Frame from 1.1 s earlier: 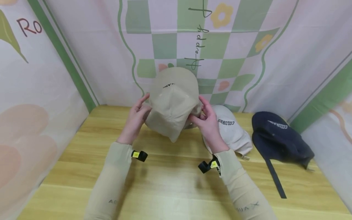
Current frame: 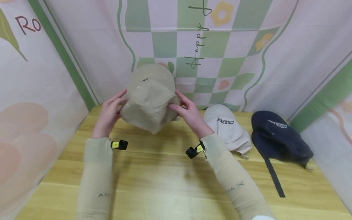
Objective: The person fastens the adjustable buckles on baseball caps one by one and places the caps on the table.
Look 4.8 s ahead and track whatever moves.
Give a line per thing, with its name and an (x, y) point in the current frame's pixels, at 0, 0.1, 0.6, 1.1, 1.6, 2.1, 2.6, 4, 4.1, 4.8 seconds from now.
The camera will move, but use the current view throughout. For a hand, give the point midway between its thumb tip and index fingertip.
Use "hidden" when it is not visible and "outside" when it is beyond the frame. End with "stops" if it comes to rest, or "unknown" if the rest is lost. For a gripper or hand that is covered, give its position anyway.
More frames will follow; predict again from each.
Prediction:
khaki baseball cap: (150, 98) (148, 98) (139, 99) (131, 106) (132, 118) (130, 123) (128, 125) (126, 127) stops
left hand: (134, 93) (131, 92) (120, 94) (115, 102) (117, 112) (117, 116) (114, 119) (112, 98) (113, 96) (129, 89)
right hand: (181, 97) (179, 96) (167, 104) (159, 111) (156, 123) (155, 127) (153, 128) (160, 117) (163, 115) (182, 103)

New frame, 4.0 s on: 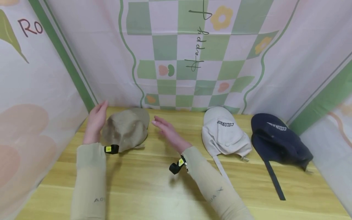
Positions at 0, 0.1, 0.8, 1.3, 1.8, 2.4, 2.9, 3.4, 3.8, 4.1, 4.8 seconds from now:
left hand: (113, 100) (113, 98) (130, 91) (147, 93) (164, 99) (183, 113) (194, 120) (204, 127) (210, 130) (210, 132) (214, 137)
right hand: (161, 119) (163, 117) (182, 105) (200, 101) (215, 102) (228, 106) (240, 111) (248, 118) (254, 123) (253, 125) (248, 132)

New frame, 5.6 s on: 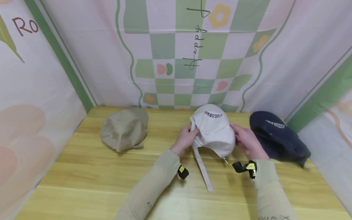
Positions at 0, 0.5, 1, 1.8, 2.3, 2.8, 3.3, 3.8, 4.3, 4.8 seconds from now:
white Colorado baseball cap: (213, 130) (209, 126) (205, 126) (198, 123) (194, 122) (189, 118) (188, 114) (189, 113) (189, 110) (193, 110)
left hand: (206, 127) (202, 119) (196, 112) (186, 117) (183, 117) (180, 120) (176, 117) (177, 117) (180, 116) (183, 115)
right hand: (235, 125) (231, 124) (227, 126) (221, 123) (221, 120) (221, 117) (219, 121) (221, 122) (212, 123) (210, 125)

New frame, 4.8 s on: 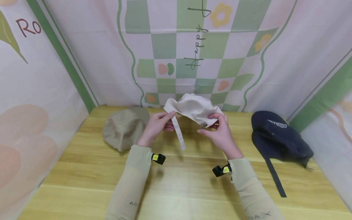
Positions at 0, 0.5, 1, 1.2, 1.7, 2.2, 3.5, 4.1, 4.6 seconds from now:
white Colorado baseball cap: (194, 109) (194, 111) (193, 108) (194, 108) (194, 106) (194, 105) stops
left hand: (184, 115) (184, 114) (185, 113) (186, 112) (188, 113) (187, 112) (191, 120) (192, 114) (191, 112)
right hand: (211, 124) (211, 128) (207, 127) (209, 122) (214, 118) (215, 120) (213, 120) (215, 120) (211, 120)

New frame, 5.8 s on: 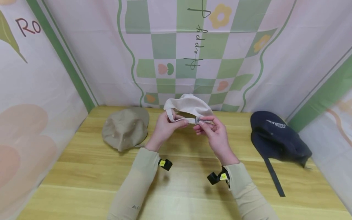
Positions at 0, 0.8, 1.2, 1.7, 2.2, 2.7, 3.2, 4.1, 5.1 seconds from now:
left hand: (189, 121) (188, 123) (188, 123) (189, 123) (191, 123) (196, 122) stops

